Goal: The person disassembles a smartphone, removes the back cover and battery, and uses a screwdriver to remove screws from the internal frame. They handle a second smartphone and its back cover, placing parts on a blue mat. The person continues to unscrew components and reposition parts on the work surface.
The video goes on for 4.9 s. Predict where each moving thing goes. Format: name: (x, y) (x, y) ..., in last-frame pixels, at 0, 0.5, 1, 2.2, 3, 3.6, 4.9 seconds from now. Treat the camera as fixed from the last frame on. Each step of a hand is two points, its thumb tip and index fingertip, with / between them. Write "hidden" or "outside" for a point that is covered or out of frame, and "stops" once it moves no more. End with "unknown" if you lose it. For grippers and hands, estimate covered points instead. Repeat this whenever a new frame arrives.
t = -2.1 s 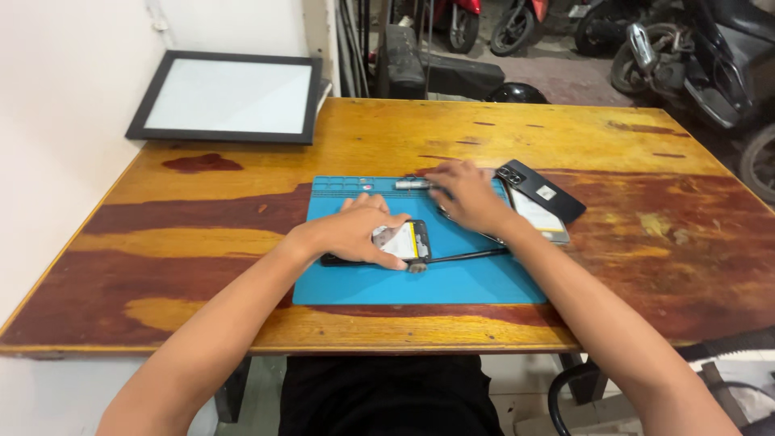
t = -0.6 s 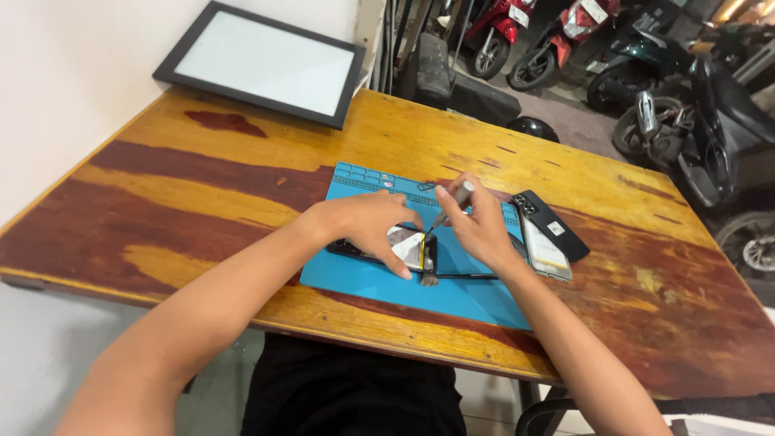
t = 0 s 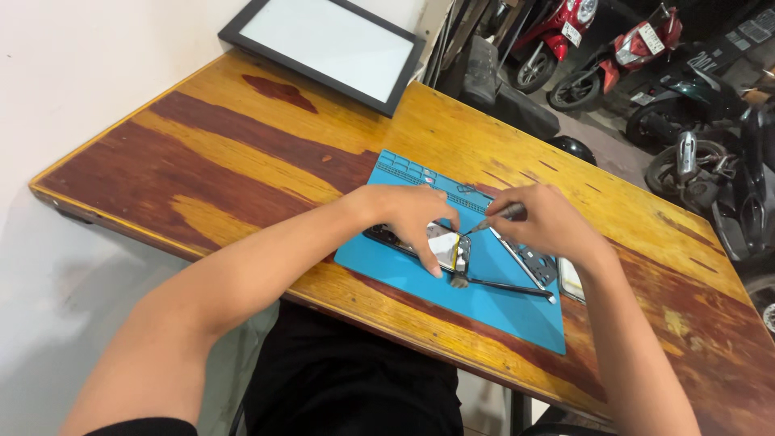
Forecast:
left hand: (430, 277)/(453, 229) (429, 279)/(452, 232) (450, 260)/(462, 214) (456, 260)/(467, 226) (468, 238)/(465, 230) stops
right hand: (495, 223)/(491, 213) (484, 220)/(506, 214) (484, 189)/(490, 189) (488, 195)/(490, 200) (487, 196)/(489, 204) (486, 196)/(488, 203) (481, 195)/(499, 203)

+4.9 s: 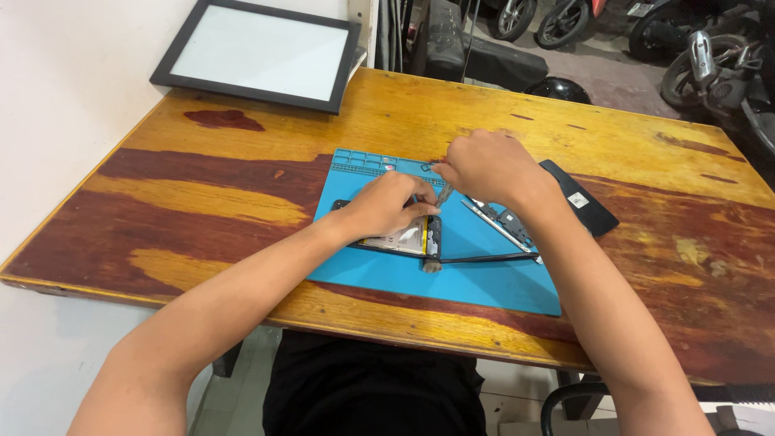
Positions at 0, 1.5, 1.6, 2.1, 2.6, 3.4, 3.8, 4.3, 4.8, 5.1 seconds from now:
left hand: (436, 214)/(433, 209) (439, 215)/(431, 209) (440, 213)/(430, 210) (439, 212)/(429, 209) (438, 209)/(429, 207) (438, 215)/(429, 205) (439, 214)/(427, 196) (440, 214)/(431, 187) (433, 221)/(433, 211) (425, 209)/(423, 202)
right hand: (438, 169)/(462, 172) (437, 175)/(440, 175) (436, 175)/(441, 176) (435, 177)/(442, 178) (433, 170)/(447, 172) (443, 197)/(434, 187) (432, 173)/(446, 178) (428, 177)/(434, 170) (442, 171)/(443, 168) (449, 169)/(449, 168)

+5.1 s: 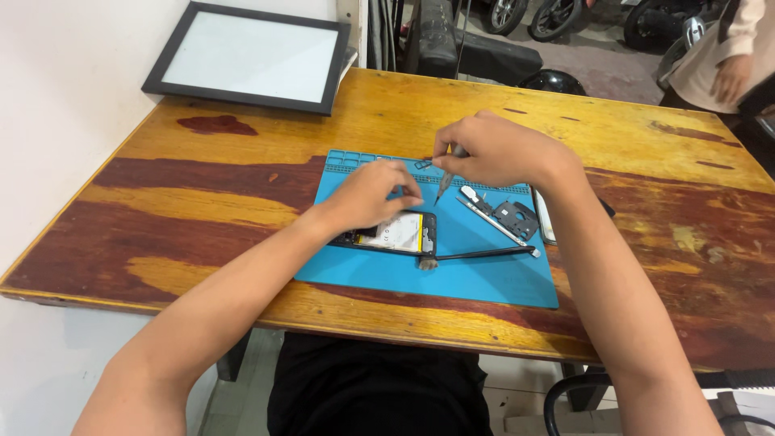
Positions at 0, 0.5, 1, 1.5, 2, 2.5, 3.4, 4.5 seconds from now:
silver precision screwdriver: (447, 178) (442, 193) (444, 191) (447, 189) (446, 184) (452, 178) (446, 194) (443, 200)
left hand: (419, 205)/(417, 198) (416, 194)/(413, 192) (446, 200)/(447, 193) (443, 211)/(438, 192) (440, 200)/(437, 190) (430, 208)/(434, 193) (430, 229)/(433, 217) (443, 221)/(442, 208)
right hand: (441, 164)/(441, 162) (434, 180)/(440, 179) (438, 172)/(447, 179) (438, 153)/(459, 165) (445, 157)/(455, 164) (446, 140)/(451, 153) (433, 161)/(442, 172) (443, 196)/(462, 186)

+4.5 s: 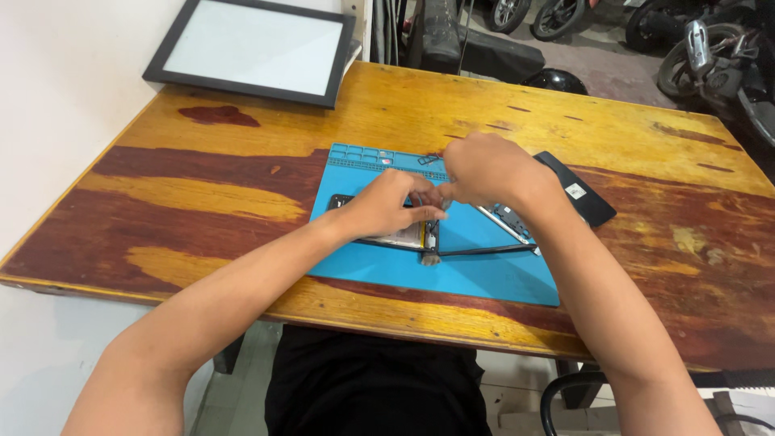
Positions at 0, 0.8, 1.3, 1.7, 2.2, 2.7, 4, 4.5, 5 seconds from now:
left hand: (446, 220)/(444, 206) (441, 201)/(426, 206) (434, 170)/(405, 200) (433, 172)/(432, 196) (424, 203)/(418, 202) (420, 196)/(418, 195) (412, 194)/(423, 200) (413, 199)/(431, 197) (427, 228)/(426, 222)
right hand: (447, 195)/(466, 186) (435, 163)/(472, 198) (432, 184)/(481, 203) (439, 193)/(459, 196) (435, 195)/(456, 196) (439, 191)/(472, 191) (439, 164)/(455, 182) (435, 162)/(454, 183) (441, 160)/(455, 174)

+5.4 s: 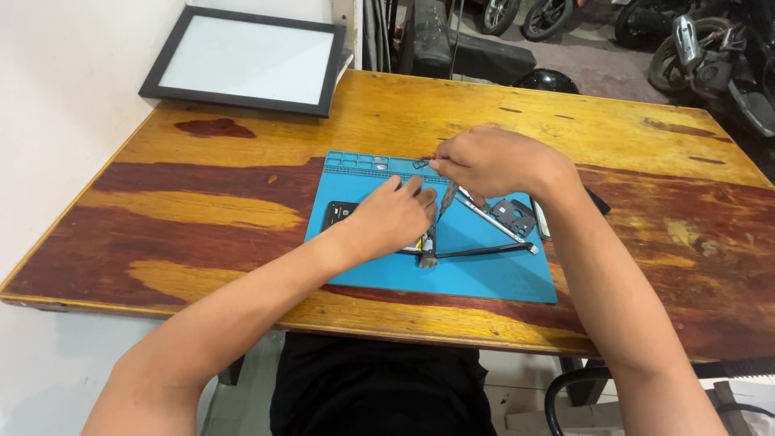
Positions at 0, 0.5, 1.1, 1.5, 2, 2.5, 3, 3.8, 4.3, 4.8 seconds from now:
silver precision screwdriver: (449, 194) (445, 211) (441, 206) (438, 206) (439, 201) (441, 209) (435, 222) (438, 217) (444, 220) (451, 197)
left hand: (416, 219)/(419, 211) (408, 225)/(412, 213) (412, 282)/(424, 214) (419, 284)/(421, 199) (423, 274)/(413, 190) (421, 288)/(415, 202) (420, 286)/(419, 196) (427, 237)/(437, 183) (416, 249)/(404, 216) (398, 242)/(402, 205)
right hand: (434, 161)/(449, 178) (427, 192)/(454, 208) (431, 226)/(435, 219) (432, 221)/(440, 219) (437, 225)/(428, 218) (434, 228)/(449, 225) (436, 238)/(456, 216) (421, 187)/(445, 182) (427, 193)/(446, 188) (432, 167)/(447, 172)

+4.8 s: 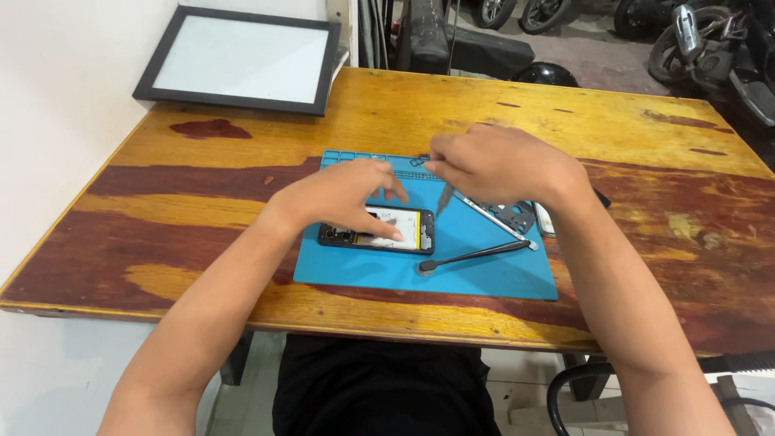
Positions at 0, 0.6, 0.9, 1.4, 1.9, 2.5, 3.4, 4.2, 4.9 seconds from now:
silver precision screwdriver: (447, 193) (436, 159) (439, 162) (440, 163) (442, 166) (450, 165) (450, 167) (452, 176) (457, 174)
opened smartphone with exposed battery: (378, 228) (377, 226) (377, 226) (377, 226) (377, 226) (377, 226) (400, 257) (397, 253) (392, 244)
left hand: (395, 239)/(398, 201) (409, 194)/(405, 190) (401, 196)/(404, 193) (395, 178)/(390, 177) (389, 172)/(388, 173) (360, 200)/(347, 192) (409, 289)/(396, 210) (336, 184)/(321, 167) (378, 280)/(424, 202)
right hand: (426, 163)/(442, 168) (432, 125)/(444, 134) (435, 128)/(446, 137) (434, 131)/(444, 139) (436, 132)/(444, 144) (446, 128)/(453, 142) (444, 132)/(450, 141) (441, 140)/(447, 149) (451, 138)/(453, 142)

